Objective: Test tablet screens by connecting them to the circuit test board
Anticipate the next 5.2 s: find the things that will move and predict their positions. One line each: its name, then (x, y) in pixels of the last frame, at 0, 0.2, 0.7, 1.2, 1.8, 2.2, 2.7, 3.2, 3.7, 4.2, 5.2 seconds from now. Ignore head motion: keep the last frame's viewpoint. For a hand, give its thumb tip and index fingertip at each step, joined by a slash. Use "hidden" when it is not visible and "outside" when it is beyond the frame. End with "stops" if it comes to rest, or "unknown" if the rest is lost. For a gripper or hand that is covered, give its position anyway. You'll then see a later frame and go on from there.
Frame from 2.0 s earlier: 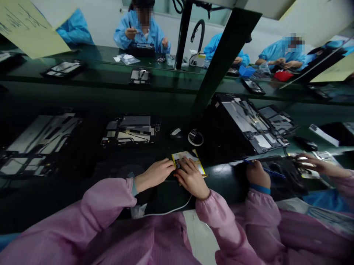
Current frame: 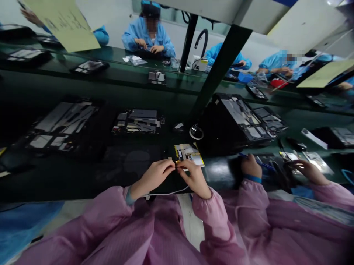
black tablet screen panel: (128, 165) (128, 165) (128, 165) (128, 165) (128, 165) (132, 167) (134, 165) (130, 165) (129, 168) (133, 166) (138, 159)
left hand: (174, 167)/(174, 170) (174, 168)/(175, 170) (174, 169)/(176, 171) (175, 170)/(177, 171) (164, 172)/(168, 162) (106, 170)/(104, 161) (100, 166)/(100, 158) (94, 166)/(98, 158) (92, 161)/(96, 154) (96, 158)/(101, 154) (100, 152)/(104, 148)
right hand: (178, 167)/(175, 169) (179, 168)/(176, 170) (180, 169)/(177, 171) (179, 170)/(176, 172) (193, 152)/(188, 151) (190, 151)/(186, 148) (200, 150)/(194, 145) (191, 150)/(187, 148) (189, 150)/(186, 149) (192, 147)/(188, 144) (160, 168)/(158, 158)

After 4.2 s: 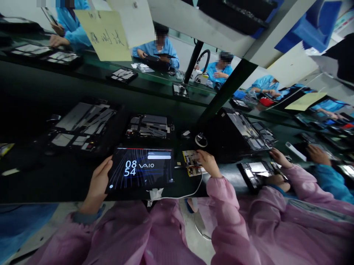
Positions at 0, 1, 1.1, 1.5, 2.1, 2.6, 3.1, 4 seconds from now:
black tablet screen panel: (142, 169) (146, 162) (142, 162) (144, 164) stops
clear protective film: hidden hidden hidden (141, 159) (132, 158) (198, 191) (164, 171) hidden
left hand: (113, 160)/(115, 156) (118, 154)/(119, 150) (123, 156)/(120, 150) (118, 155)/(120, 150) (114, 155)/(120, 151) (119, 157)/(121, 151) (116, 155)/(120, 151) (116, 157)/(118, 154)
right hand: (200, 154)/(195, 150) (176, 171)/(175, 163) (170, 164)/(168, 155) (125, 143)/(125, 143) (139, 152)/(136, 155) (216, 178)/(218, 179) (180, 164)/(181, 156) (172, 178)/(169, 171)

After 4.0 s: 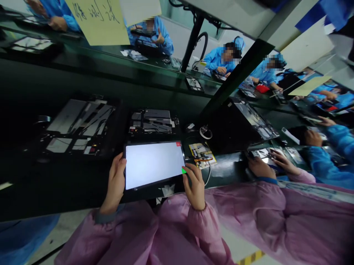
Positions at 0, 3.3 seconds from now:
right hand: (185, 175)/(181, 167) (189, 158)/(185, 156)

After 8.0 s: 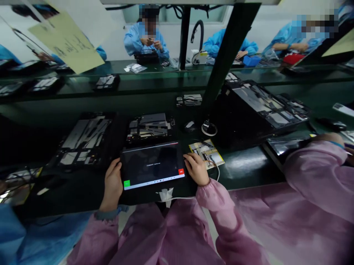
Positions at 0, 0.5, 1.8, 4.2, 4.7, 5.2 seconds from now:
black tablet screen panel: (153, 165) (153, 164) (156, 163) (150, 176) (150, 172) (150, 167)
right hand: (186, 160)/(181, 155) (186, 159)/(182, 156) (185, 158)/(182, 156) (195, 184)/(189, 182) (194, 186)/(191, 186) (193, 186)/(190, 186)

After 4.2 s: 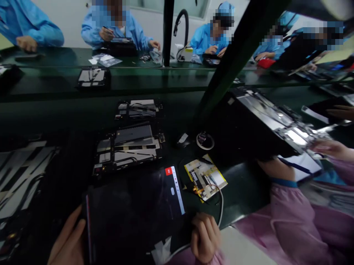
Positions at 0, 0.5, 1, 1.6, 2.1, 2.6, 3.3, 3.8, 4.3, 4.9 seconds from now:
black tablet screen panel: (134, 217) (134, 214) (133, 210) (138, 202) (133, 205) stops
yellow-edged circuit test board with ribbon cable: (206, 178) (206, 178) (206, 178) (206, 178) (200, 177) (200, 177) (207, 180) (212, 185) (212, 187) (202, 172)
right hand: (199, 227)/(191, 225) (198, 231)/(194, 232) (197, 229)/(193, 231) (199, 226)/(191, 228) (205, 172)/(198, 168) (204, 171)/(198, 166) (216, 210)/(211, 208) (214, 232)/(211, 236) (231, 227)/(217, 226) (197, 184)/(196, 181)

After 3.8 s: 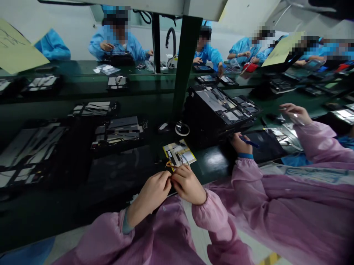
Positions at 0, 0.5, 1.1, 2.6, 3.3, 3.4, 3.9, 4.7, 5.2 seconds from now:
black tablet screen panel: (122, 174) (122, 174) (122, 174) (119, 177) (115, 177) (116, 177) (117, 181) (144, 95) (133, 100)
left hand: (167, 180)/(171, 183) (168, 177)/(171, 162) (166, 158)/(165, 156) (74, 188)/(73, 179) (75, 203)/(84, 189) (79, 202)/(85, 188) unknown
right hand: (172, 180)/(171, 184) (181, 172)/(175, 176) (171, 158)/(172, 157) (149, 168)/(149, 147) (153, 169)/(147, 157) (140, 179)/(143, 155) (120, 201)/(112, 175) (149, 104)/(142, 96) (130, 109)/(131, 109)

